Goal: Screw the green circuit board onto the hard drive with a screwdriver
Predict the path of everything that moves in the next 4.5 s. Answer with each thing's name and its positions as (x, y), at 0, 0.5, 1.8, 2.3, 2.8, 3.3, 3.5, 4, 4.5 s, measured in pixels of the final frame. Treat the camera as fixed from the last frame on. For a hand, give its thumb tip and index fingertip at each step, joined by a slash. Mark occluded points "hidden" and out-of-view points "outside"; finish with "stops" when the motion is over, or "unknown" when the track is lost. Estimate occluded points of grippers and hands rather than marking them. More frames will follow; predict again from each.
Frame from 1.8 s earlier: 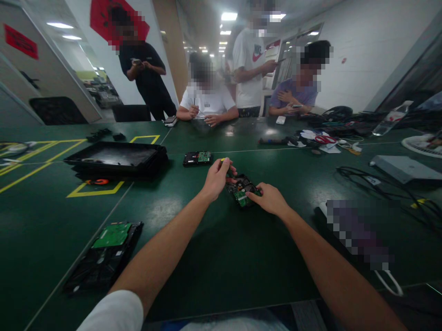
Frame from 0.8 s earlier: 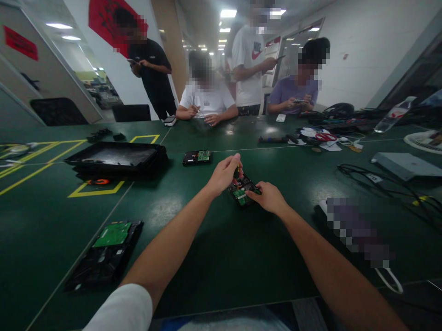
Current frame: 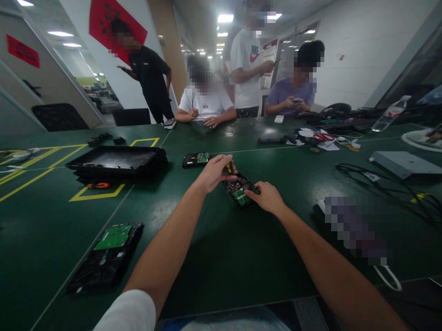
left hand: (233, 155)/(232, 162) (235, 157)/(240, 163) (233, 155)/(233, 157) (234, 156)/(235, 158) (235, 157)/(238, 159) (234, 158)/(238, 158) (235, 159)/(239, 159) (240, 164)/(242, 159) (239, 158)/(241, 165)

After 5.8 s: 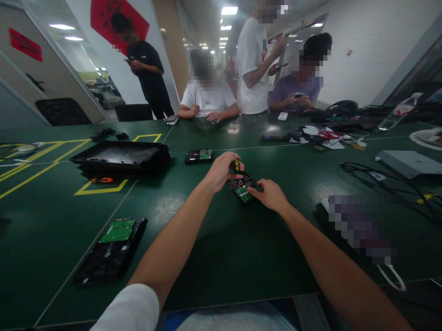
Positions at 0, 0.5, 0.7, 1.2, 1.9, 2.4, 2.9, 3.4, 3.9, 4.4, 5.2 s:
right hand: (249, 187)/(256, 188) (250, 186)/(256, 187) (249, 187)/(256, 187) (252, 184)/(258, 186) (263, 179)/(261, 177) (255, 183)/(258, 181) (256, 184)/(258, 182) (259, 184)/(258, 183) stops

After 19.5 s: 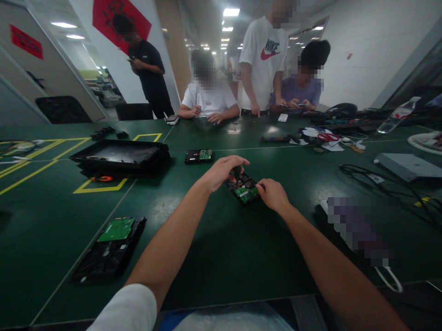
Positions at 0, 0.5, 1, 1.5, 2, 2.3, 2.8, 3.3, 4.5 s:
right hand: (258, 185)/(257, 187) (258, 184)/(258, 187) (258, 184)/(258, 187) (259, 184)/(258, 187) (259, 183)/(259, 187) (258, 183)/(259, 187) (259, 182)/(260, 186) (280, 178)/(279, 178) (270, 182)/(270, 183)

